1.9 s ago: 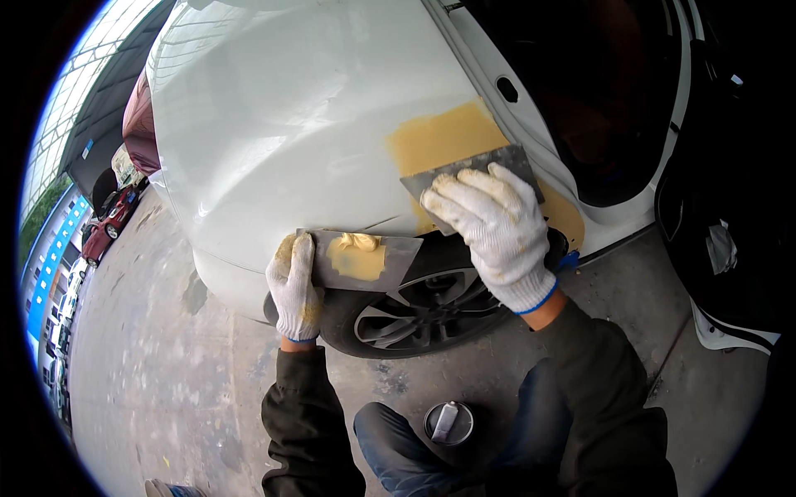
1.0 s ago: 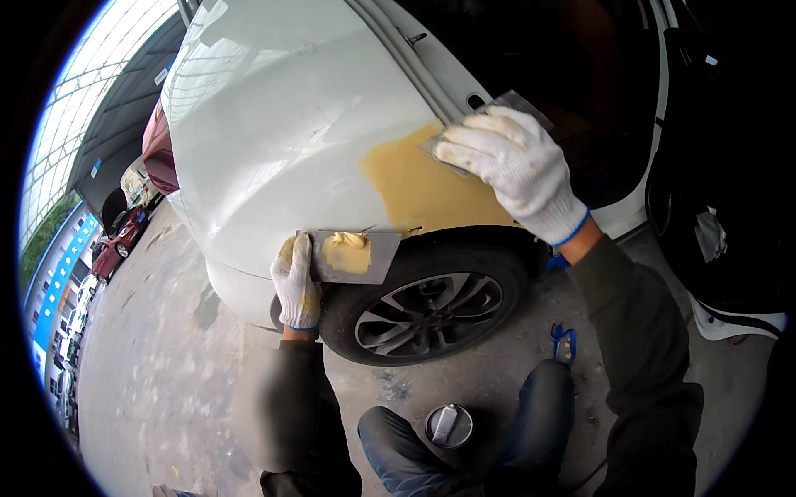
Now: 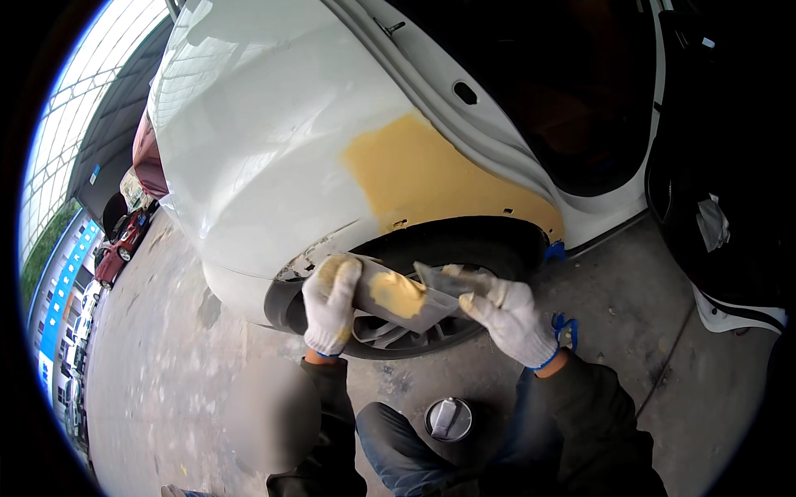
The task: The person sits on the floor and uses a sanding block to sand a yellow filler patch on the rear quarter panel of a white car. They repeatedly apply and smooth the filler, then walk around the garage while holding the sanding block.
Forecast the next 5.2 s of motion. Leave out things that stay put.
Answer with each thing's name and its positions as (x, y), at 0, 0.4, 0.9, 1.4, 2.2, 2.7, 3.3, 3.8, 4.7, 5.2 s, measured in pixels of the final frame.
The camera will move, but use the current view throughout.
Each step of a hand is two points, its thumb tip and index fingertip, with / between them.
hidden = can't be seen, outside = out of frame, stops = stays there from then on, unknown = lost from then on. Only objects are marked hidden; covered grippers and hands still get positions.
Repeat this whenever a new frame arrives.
metal putty plate loaded with yellow filler: (396, 294) (328, 251) (326, 258) (401, 296) (351, 254) (311, 261) (311, 269) (312, 268) (301, 271) (377, 297)
bare metal filler spreader: (455, 281) (487, 139) (493, 157) (488, 252) (492, 219) (495, 201) (476, 208) (472, 226) (485, 225) (471, 273)
left hand: (345, 262)/(352, 261) (298, 248)/(284, 225) (277, 237)/(289, 241) (356, 264)/(362, 264) (302, 247)/(312, 243) (290, 254)/(273, 232) (286, 258)/(271, 236) (278, 256)/(271, 234) (269, 254)/(260, 231) (337, 264)/(339, 262)
right hand: (463, 307)/(446, 289) (483, 163)/(462, 151) (481, 191)/(471, 185) (514, 269)/(502, 245) (460, 315)/(455, 299) (483, 217)/(481, 188) (457, 221)/(454, 195) (459, 241)/(455, 216) (467, 243)/(462, 221) (474, 284)/(466, 264)

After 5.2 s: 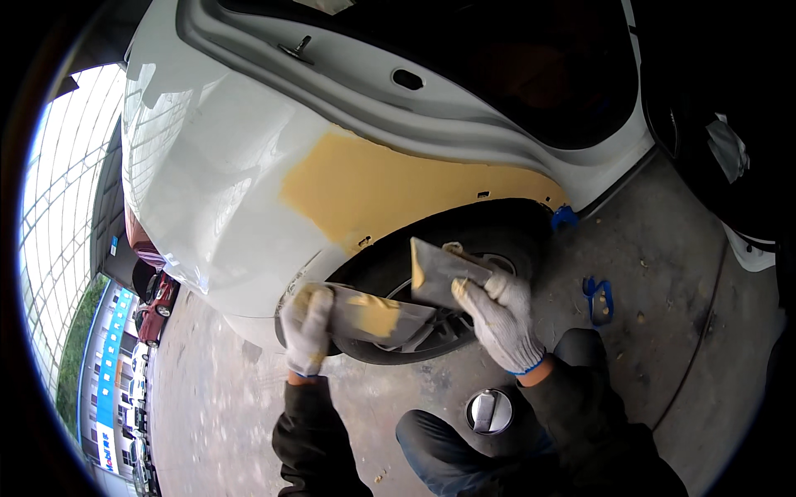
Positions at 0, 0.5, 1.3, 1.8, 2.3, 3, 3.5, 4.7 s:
metal putty plate loaded with yellow filler: (369, 316) (299, 281) (294, 293) (289, 294) (288, 293) (299, 291) (304, 290) (442, 332)
bare metal filler spreader: (450, 276) (472, 203) (466, 220) (498, 213) (543, 224) (535, 207) (479, 207) (476, 296)
left hand: (320, 294)/(326, 289) (260, 277)/(258, 269) (251, 285)/(262, 282) (270, 295)/(245, 273) (263, 290)/(248, 271) (255, 277)/(266, 276) (259, 278)/(271, 275) (397, 313)/(400, 311)
right hand: (454, 287)/(444, 267) (471, 224)/(457, 197) (456, 241)/(443, 224) (511, 234)/(508, 210) (558, 220)/(556, 210) (533, 180)/(524, 189) (472, 174)/(466, 189) (478, 308)/(472, 312)

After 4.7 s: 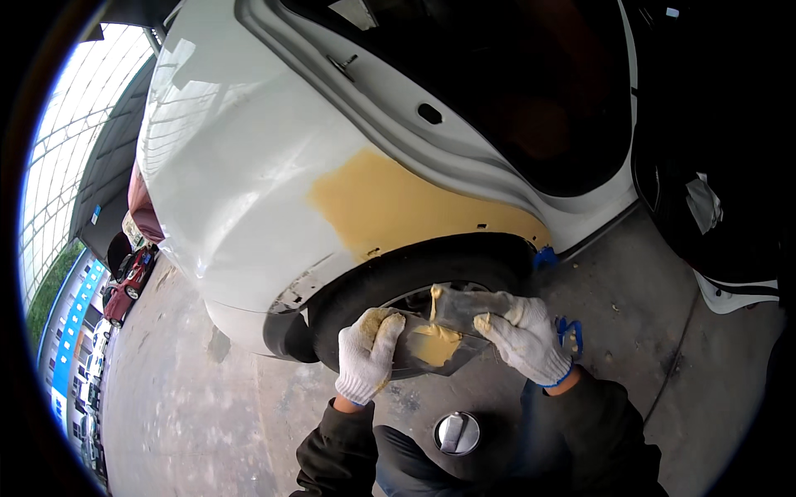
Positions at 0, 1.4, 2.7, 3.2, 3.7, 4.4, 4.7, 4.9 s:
metal putty plate loaded with yellow filler: (433, 343) (416, 369) (415, 376) (417, 376) (408, 380) (410, 384) (410, 385) (422, 382)
bare metal filler spreader: (470, 311) (507, 246) (490, 242) (499, 244) (516, 237) (515, 251) (523, 243) (524, 268)
left hand: (394, 321)/(395, 320) (374, 365)/(382, 367) (372, 367)/(384, 371) (377, 367)/(386, 371) (367, 372)/(374, 374) (372, 376)/(376, 372) (372, 375)/(379, 372) (385, 370)/(389, 371)
right hand: (471, 321)/(465, 324) (503, 263)/(497, 242) (476, 256)/(474, 236) (487, 260)/(488, 240) (504, 250)/(507, 233) (505, 262)/(507, 247) (514, 252)/(516, 237) (517, 285)/(519, 267)

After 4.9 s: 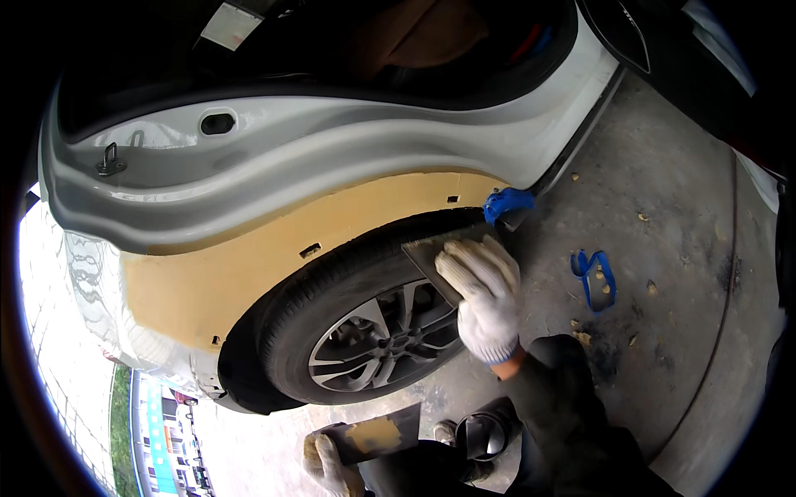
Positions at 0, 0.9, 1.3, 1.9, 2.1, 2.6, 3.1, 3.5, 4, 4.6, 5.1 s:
metal putty plate loaded with yellow filler: (374, 435) (346, 412) (351, 375) (316, 417) (314, 418) (321, 417) (375, 422) (310, 417) (295, 436) (275, 438) (311, 438)
bare metal filler spreader: (450, 258) (460, 237) (413, 376) (443, 203) (439, 226) (447, 213) (429, 345) (494, 242) (375, 205) (353, 218) (334, 229)
left hand: (316, 439)/(333, 430) (287, 420)/(306, 413) (296, 397)/(310, 387) (268, 435)/(281, 420) (269, 436)/(280, 423) (270, 434)/(278, 422) (321, 424)/(331, 416) (249, 421)/(270, 412) (238, 442)/(257, 434) (259, 434)/(224, 427) (256, 439)/(273, 433)
right hand: (449, 288)/(439, 262) (469, 261)/(451, 230) (395, 421)/(371, 406) (432, 230)/(420, 204) (432, 246)/(418, 225) (441, 239)/(429, 214) (427, 363)/(402, 353) (497, 252)/(494, 255) (370, 238)/(377, 181) (380, 455)/(344, 444) (334, 272)/(302, 240)

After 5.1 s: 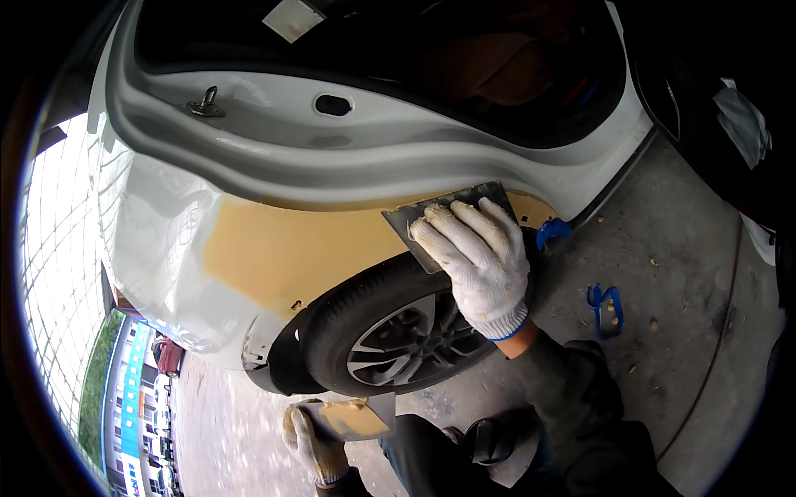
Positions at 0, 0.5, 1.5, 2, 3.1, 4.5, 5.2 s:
metal putty plate loaded with yellow filler: (351, 417) (360, 416) (374, 422) (394, 433) (395, 440) (437, 437) (413, 422)
bare metal filler spreader: (448, 222) (475, 232) (504, 251) (490, 220) (562, 231) (465, 298) (481, 370)
left hand: (294, 414)/(309, 410) (323, 412)/(307, 402) (329, 421)/(322, 409) (330, 433)/(351, 429) (333, 441)/(354, 438) (369, 436)/(382, 426) (364, 412)/(369, 402)
right hand: (437, 258)/(420, 226) (465, 257)/(453, 236) (501, 262)/(490, 244) (483, 245)/(470, 219) (559, 211)/(551, 225) (483, 285)/(479, 284) (492, 373)/(483, 364)

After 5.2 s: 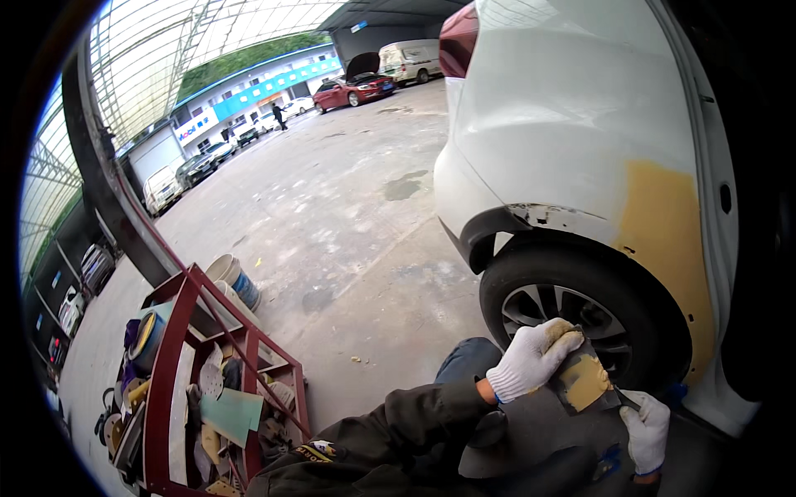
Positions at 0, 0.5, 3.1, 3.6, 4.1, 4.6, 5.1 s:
metal putty plate loaded with yellow filler: (582, 378) (570, 327) (752, 346) hidden hidden hidden hidden
left hand: (575, 339)/(573, 336) (524, 309)/(539, 308) (746, 183)/(739, 225) unknown
right hand: (624, 406)/(621, 396) (620, 416)/(599, 404) unknown

